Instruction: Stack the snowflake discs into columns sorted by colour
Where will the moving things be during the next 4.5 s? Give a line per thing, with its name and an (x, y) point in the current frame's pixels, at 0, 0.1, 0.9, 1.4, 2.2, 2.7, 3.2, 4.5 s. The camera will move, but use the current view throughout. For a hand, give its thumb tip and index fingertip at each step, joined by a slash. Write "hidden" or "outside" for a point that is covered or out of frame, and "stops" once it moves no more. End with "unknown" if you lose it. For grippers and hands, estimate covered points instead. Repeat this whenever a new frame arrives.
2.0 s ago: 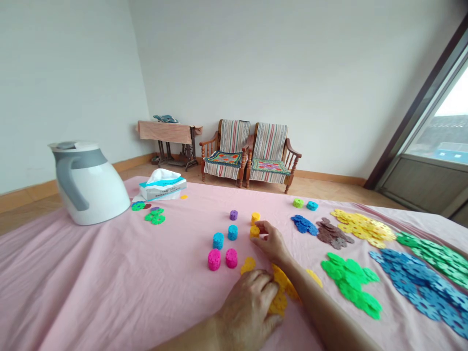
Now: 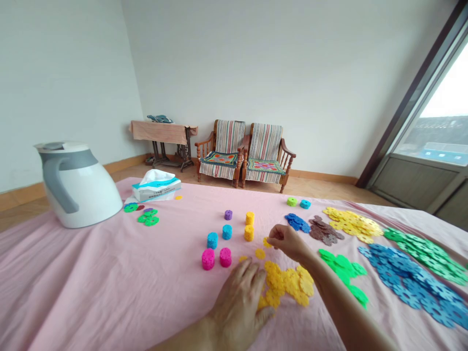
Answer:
yellow snowflake disc: (268, 242) (263, 239) (245, 255) (245, 255) hidden hidden hidden hidden
yellow snowflake disc: (260, 253) (260, 253) (260, 253) (261, 255) (245, 254) (244, 255) (244, 255) hidden
yellow snowflake disc: hidden hidden hidden hidden hidden hidden (270, 266) (243, 253)
left hand: (275, 309)/(271, 273) (274, 308)/(267, 271) (282, 332)/(281, 293) (280, 329)/(280, 293) (281, 333)/(279, 293) (281, 332)/(280, 292) (278, 323)/(280, 294) (277, 317)/(276, 291)
right hand: (270, 242)/(271, 242) (268, 240)/(268, 240) (263, 251)/(258, 247) (265, 257)/(263, 252) (252, 252)/(248, 250) (253, 249)/(249, 251) (276, 273)/(271, 263) (252, 248)/(250, 250)

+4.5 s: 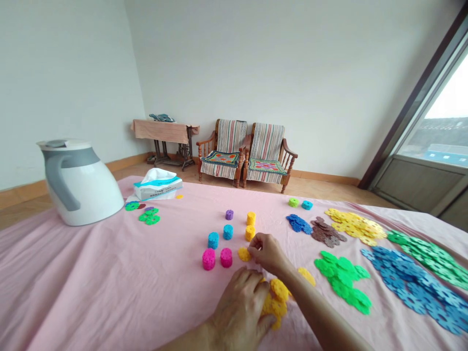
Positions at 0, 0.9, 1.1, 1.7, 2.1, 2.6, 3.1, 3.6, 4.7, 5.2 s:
yellow snowflake disc: hidden hidden hidden hidden hidden hidden (273, 265) (264, 269) (254, 260) (250, 258)
left hand: (279, 319)/(278, 293) (278, 313)/(279, 281) (278, 311)/(278, 283) (275, 304)/(276, 288) (274, 300)/(278, 286) (273, 299)/(278, 285) (276, 313)/(277, 302) (266, 302)/(265, 306) (257, 259)/(249, 264) (249, 254)/(243, 260)
right hand: (254, 249)/(251, 250) (251, 253)/(240, 251) (251, 254)/(241, 251) (259, 252)/(251, 254) (258, 252)/(250, 255) (258, 253)/(250, 256) (283, 274)/(270, 257) (272, 276)/(265, 263) (259, 271)/(254, 261) (256, 268)/(246, 256)

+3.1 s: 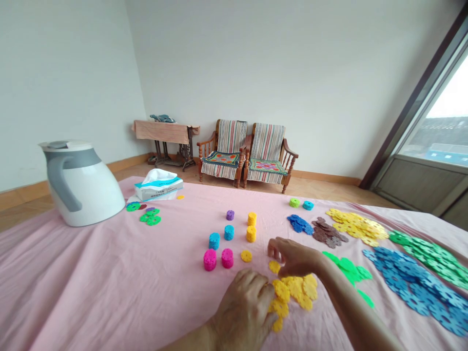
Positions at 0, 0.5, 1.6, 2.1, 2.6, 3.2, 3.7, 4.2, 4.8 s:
yellow snowflake disc: (274, 266) (265, 270) (255, 261) (251, 259) (249, 248) (246, 252) stops
left hand: (278, 314)/(278, 303) (268, 303)/(267, 307) (258, 260)/(250, 265) (250, 255)/(244, 261) (266, 297)/(269, 303) (264, 303)/(270, 310) (265, 303)/(269, 310) stops
right hand: (284, 275)/(271, 258) (273, 277)/(266, 264) (261, 272)/(255, 262) (257, 269)/(247, 257) (250, 253)/(249, 244) (247, 259)/(246, 250) (247, 259)/(246, 251) (244, 259)/(238, 251) (244, 258)/(241, 254)

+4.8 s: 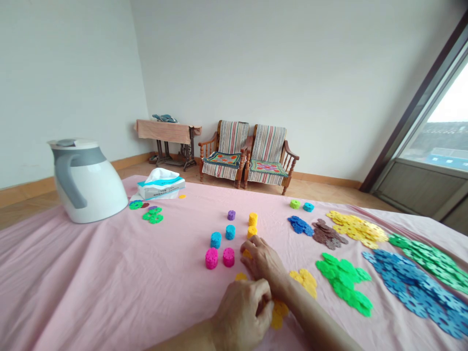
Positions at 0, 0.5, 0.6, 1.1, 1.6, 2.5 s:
yellow snowflake disc: hidden hidden hidden (275, 288) (261, 270) (255, 262)
left hand: (264, 304)/(268, 311) (264, 283)/(267, 294) (260, 270)/(261, 277) (252, 260)/(254, 265) (259, 267)/(258, 261) (257, 257)/(253, 271)
right hand: (245, 257)/(242, 253) (253, 251)/(250, 249) (259, 253)/(259, 260) (280, 299)/(257, 292) (270, 274)/(265, 272) (251, 278)/(248, 257)

